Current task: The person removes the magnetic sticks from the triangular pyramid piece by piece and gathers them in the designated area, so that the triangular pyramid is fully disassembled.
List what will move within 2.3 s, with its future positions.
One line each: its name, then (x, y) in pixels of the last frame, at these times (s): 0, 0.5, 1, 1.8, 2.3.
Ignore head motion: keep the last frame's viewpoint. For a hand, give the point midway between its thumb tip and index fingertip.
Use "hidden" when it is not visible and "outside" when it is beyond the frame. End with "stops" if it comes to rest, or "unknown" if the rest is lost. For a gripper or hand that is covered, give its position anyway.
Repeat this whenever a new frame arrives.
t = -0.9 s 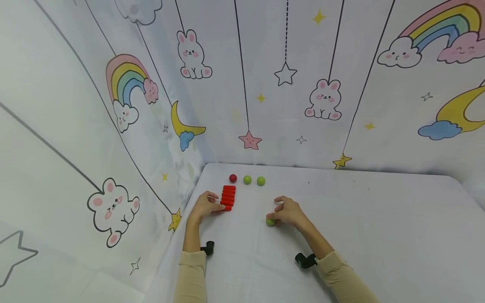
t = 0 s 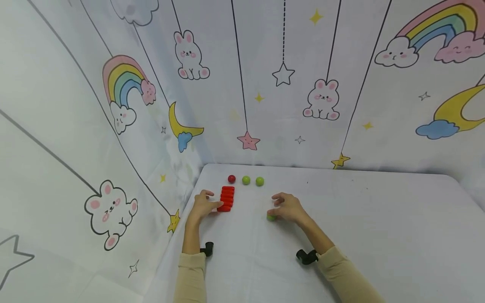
green magnetic ball: (271, 216) (272, 195) (272, 184) stops
right hand: (272, 206) (274, 190) (273, 181) (272, 179) (275, 177)

